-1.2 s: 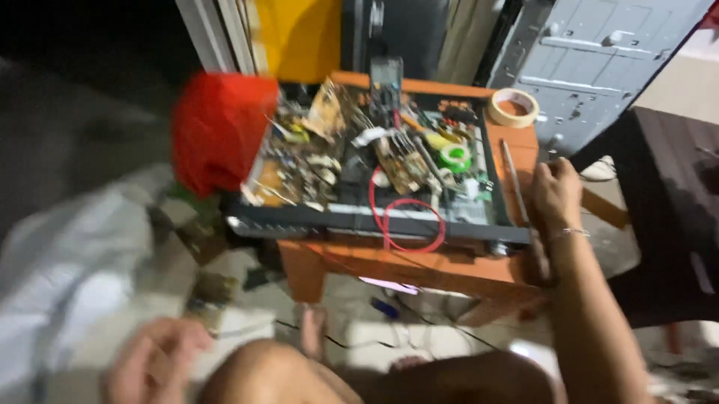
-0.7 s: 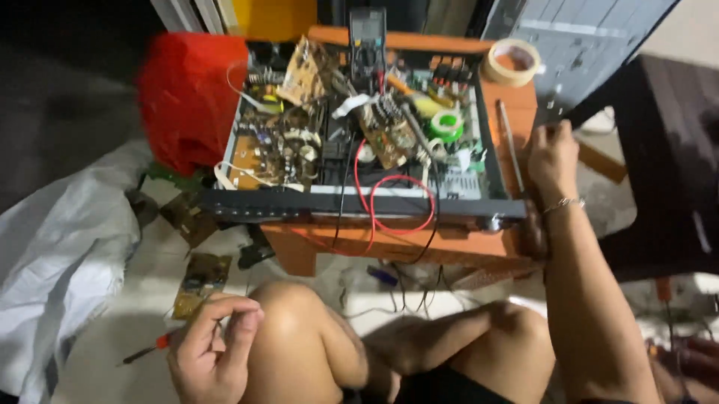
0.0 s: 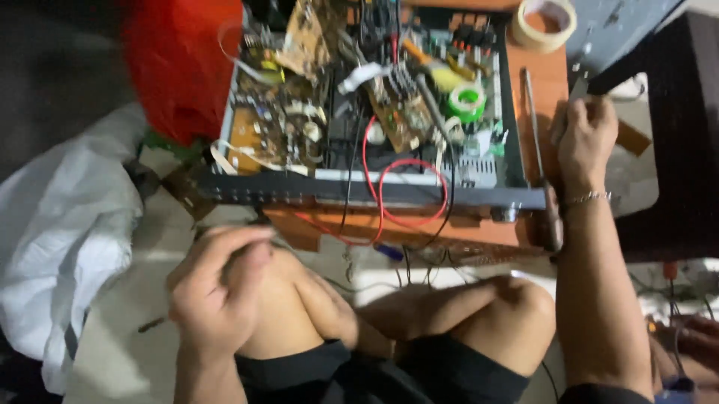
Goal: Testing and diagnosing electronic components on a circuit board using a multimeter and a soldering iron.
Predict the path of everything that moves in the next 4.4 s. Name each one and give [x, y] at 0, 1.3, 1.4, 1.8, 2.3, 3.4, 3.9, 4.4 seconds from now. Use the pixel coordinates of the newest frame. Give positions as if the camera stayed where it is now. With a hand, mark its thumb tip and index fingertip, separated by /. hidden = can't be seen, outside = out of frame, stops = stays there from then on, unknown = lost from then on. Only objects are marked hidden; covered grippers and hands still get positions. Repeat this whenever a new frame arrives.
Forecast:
flat grey metal blade: [575, 97] [571, 110] [573, 108] [574, 107] [570, 110] [558, 108] [546, 116] [546, 120]
left hand: [268, 248]/[267, 234] [382, 114]/[378, 109] [382, 109]/[381, 109] [389, 106]/[387, 108] [384, 89]/[383, 84] [403, 80]/[401, 77] [405, 90]/[405, 89] [399, 87]/[398, 86]
right hand: [575, 101]/[575, 104] [577, 106]/[576, 110] [578, 106]/[576, 110] [579, 107]/[574, 109] [575, 108]/[573, 111] [554, 112]/[559, 116] [550, 114]/[556, 118] [552, 108]/[560, 106]

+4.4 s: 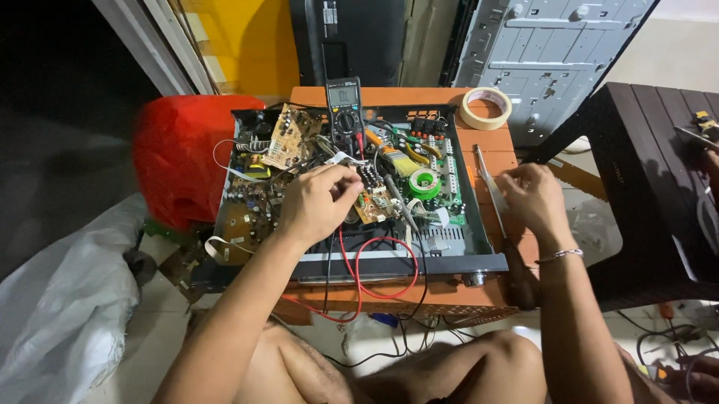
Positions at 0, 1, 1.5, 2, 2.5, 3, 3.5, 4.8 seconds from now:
yellow-handled pliers: [422, 149] [417, 151] [454, 98] [425, 135] [462, 123] [399, 194] [397, 194] [502, 154]
right hand: [500, 181]/[508, 178] [423, 154]/[432, 150] [505, 84]/[496, 75] [488, 149]/[454, 123] [477, 136]/[464, 151] [413, 203]/[416, 200] [407, 203]/[412, 199] [498, 164]/[507, 178]

